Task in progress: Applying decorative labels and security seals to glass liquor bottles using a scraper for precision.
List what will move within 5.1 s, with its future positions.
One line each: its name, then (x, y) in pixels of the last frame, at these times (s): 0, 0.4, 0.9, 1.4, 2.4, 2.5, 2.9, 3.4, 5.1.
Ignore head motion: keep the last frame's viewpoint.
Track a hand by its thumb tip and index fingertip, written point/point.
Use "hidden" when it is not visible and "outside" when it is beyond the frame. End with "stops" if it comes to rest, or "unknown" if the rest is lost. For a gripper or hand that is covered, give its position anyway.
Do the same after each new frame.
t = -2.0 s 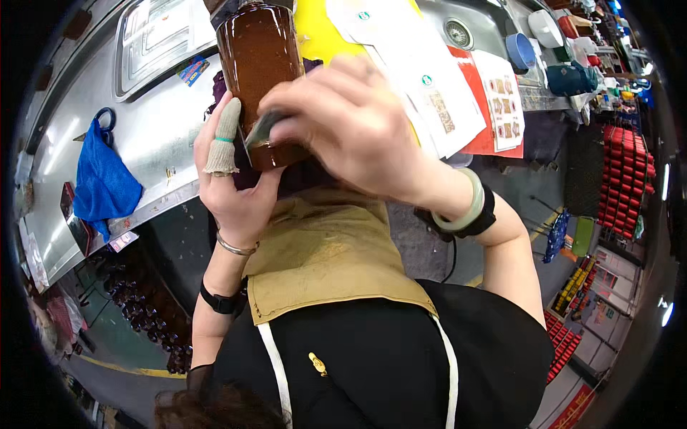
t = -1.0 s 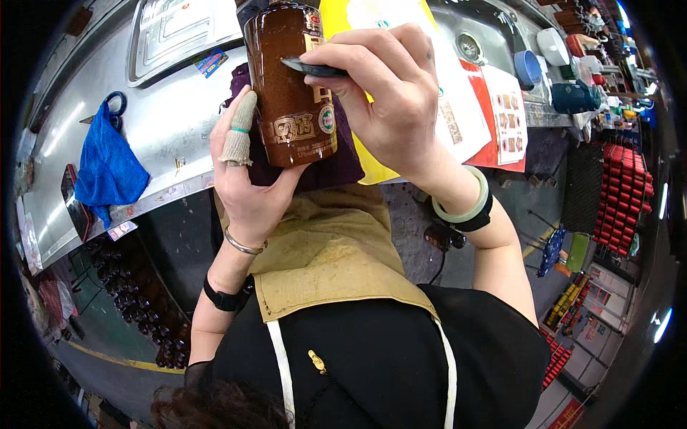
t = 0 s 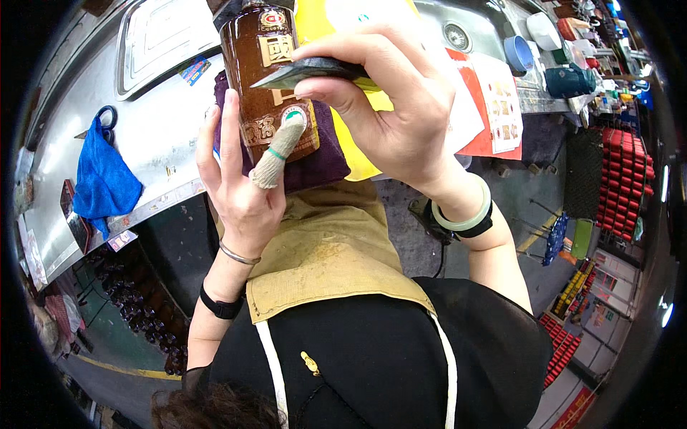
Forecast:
dark green flat scraper: (306, 74) (354, 35) (283, 175) (344, 82) (316, 165) (329, 105) (310, 86) (284, 182) (302, 134)
left hand: (270, 155)/(289, 121) (277, 155)/(251, 104) (286, 146)/(245, 93) (278, 155)/(255, 112) (294, 143)/(266, 95) (297, 144)/(265, 94) (295, 139)/(256, 83) (288, 144)/(250, 90) (285, 159)/(259, 115)
right hand: (301, 91)/(311, 55) outside (312, 171)/(283, 154) (335, 94)/(340, 65) (326, 152)/(311, 139) (333, 99)/(325, 78) (311, 114)/(294, 102) (316, 177)/(283, 169) (325, 152)/(305, 135)

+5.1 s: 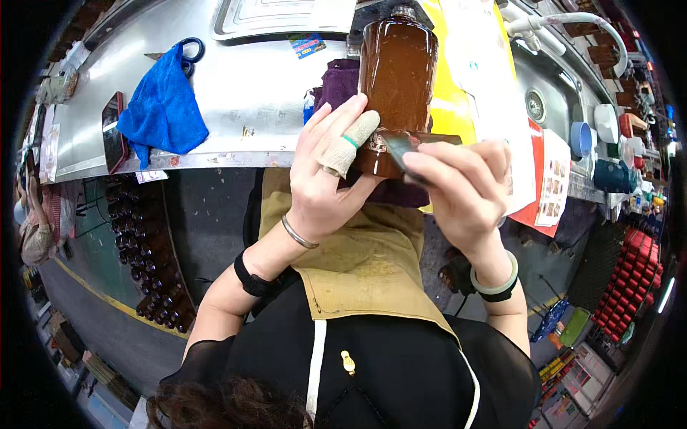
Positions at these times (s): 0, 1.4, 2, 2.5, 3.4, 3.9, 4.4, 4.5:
dark green flat scraper: (408, 150) (486, 135) (465, 154) (448, 153) (432, 161) (398, 203) (458, 167) (456, 169)
left hand: (372, 164)/(373, 115) (365, 163)/(366, 139) (393, 147)/(351, 75) (393, 153)/(357, 86) (381, 164)/(351, 83) (381, 171)/(349, 81) (395, 154)/(355, 74) (398, 156)/(355, 72)
right hand: (419, 174)/(414, 154) (487, 137)/(502, 121) (480, 147)/(487, 125) (454, 150)/(463, 129) (440, 186)/(436, 165) (425, 210)/(416, 197) (465, 170)/(468, 152) (461, 170)/(465, 154)

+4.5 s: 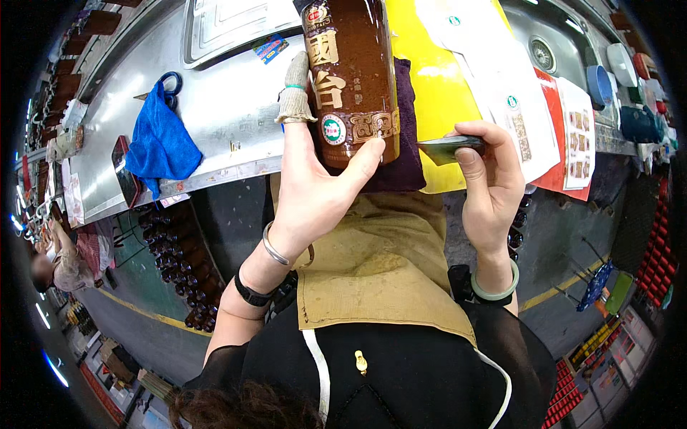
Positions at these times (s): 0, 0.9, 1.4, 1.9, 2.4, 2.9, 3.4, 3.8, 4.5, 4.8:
dark green flat scraper: (449, 148) (404, 143) (397, 186) (420, 150) (377, 162) (417, 117) (386, 113) (358, 166) (344, 166) (397, 84)
left hand: (379, 147)/(316, 69) (350, 147)/(304, 80) (349, 148)/(312, 77) (355, 152)/(318, 80) (342, 154)/(319, 100) (348, 149)/(380, 125) (340, 151)/(317, 111) (341, 153)/(317, 109) (364, 146)/(306, 91) (361, 154)/(302, 86)
right hand: (455, 148)/(457, 129) (423, 171)/(409, 152) (421, 191)/(407, 185) (431, 166)/(425, 150) (398, 198)/(373, 183) (421, 124)/(426, 106) (401, 149)/(386, 131) (392, 182)/(365, 177) (378, 171)/(359, 154) (426, 104)/(414, 83)

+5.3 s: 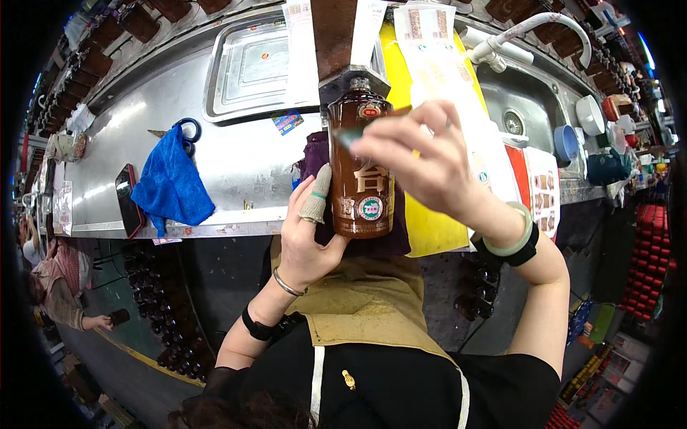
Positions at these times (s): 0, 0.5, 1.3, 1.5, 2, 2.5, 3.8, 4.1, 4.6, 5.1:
dark green flat scraper: (354, 135) (347, 168) (422, 114) (365, 235) (436, 179) (421, 200) (396, 227) (380, 226) (430, 198) (434, 219)
left hand: (341, 220)/(327, 171) (340, 225)/(332, 177) (341, 220)/(332, 172) (343, 217)/(330, 169) (344, 220)/(333, 174) (347, 217)/(387, 198) (356, 233)/(349, 194) (353, 231)/(335, 186) (346, 223)/(337, 181) (352, 230)/(351, 198)
right hand: (379, 158)/(368, 145) (359, 170)/(357, 154) (417, 119)/(425, 104) (385, 242)/(372, 237) (441, 166)/(447, 155) (427, 187)/(432, 171) (399, 218)/(407, 204) (383, 217)/(391, 203) (431, 193)/(437, 176) (440, 208)/(446, 197)

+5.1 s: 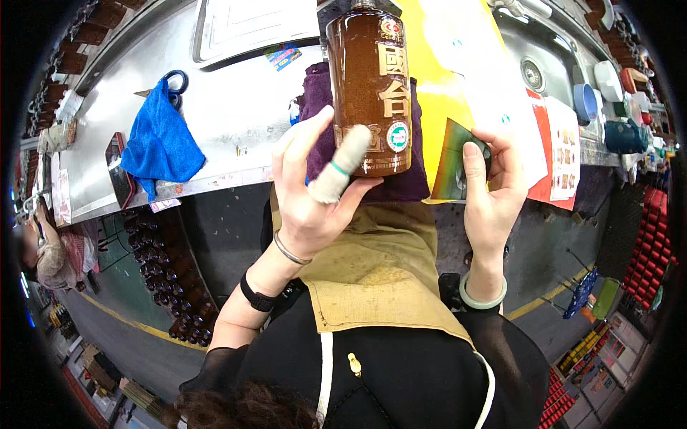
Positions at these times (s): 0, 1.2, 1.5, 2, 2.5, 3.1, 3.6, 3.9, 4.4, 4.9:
dark green flat scraper: (456, 160) (394, 203) (441, 166) (456, 136) (456, 113) (372, 132) (386, 88) (406, 78) (356, 183) (381, 153)
left hand: (360, 173)/(359, 131) (335, 165)/(338, 145) (343, 166)/(371, 149) (347, 164)/(363, 129) (362, 157)/(385, 123) (359, 157)/(333, 102) (374, 159)/(330, 95) (367, 161)/(323, 99) (359, 163)/(322, 101) (351, 161)/(326, 102)
right hand: (462, 147)/(470, 135) (425, 202)/(414, 197) (449, 166)/(453, 158) (455, 147)/(471, 128) (452, 120)/(463, 104) (396, 138)/(388, 120) (400, 134)/(384, 116) (416, 116)/(405, 99) (386, 164)/(376, 152) (398, 182)/(383, 172)

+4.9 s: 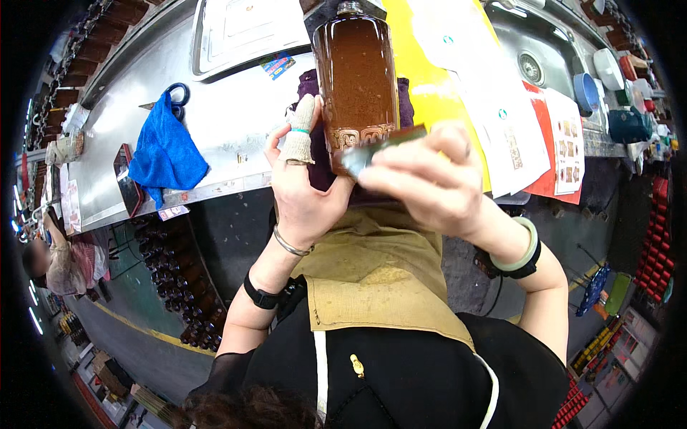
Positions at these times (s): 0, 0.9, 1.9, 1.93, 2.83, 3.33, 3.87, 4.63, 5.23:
dark green flat scraper: (370, 153) (367, 195) (398, 137) (394, 138) (401, 182) (397, 143) (365, 125) (357, 174) (393, 209)
left hand: (347, 164)/(317, 107) (344, 167)/(325, 109) (340, 171)/(324, 124) (342, 170)/(320, 120) (343, 161)/(361, 144) (345, 172)/(341, 123) (342, 168)/(327, 119) (337, 176)/(327, 121) (358, 172)/(337, 107)
right hand: (390, 181)/(372, 172) (392, 208)/(372, 202) (421, 165)/(405, 141) (419, 170)/(401, 145) (426, 197)/(412, 182) (399, 127)/(403, 109) (385, 107)/(367, 78) (382, 200)/(362, 200) (397, 222)/(397, 192)

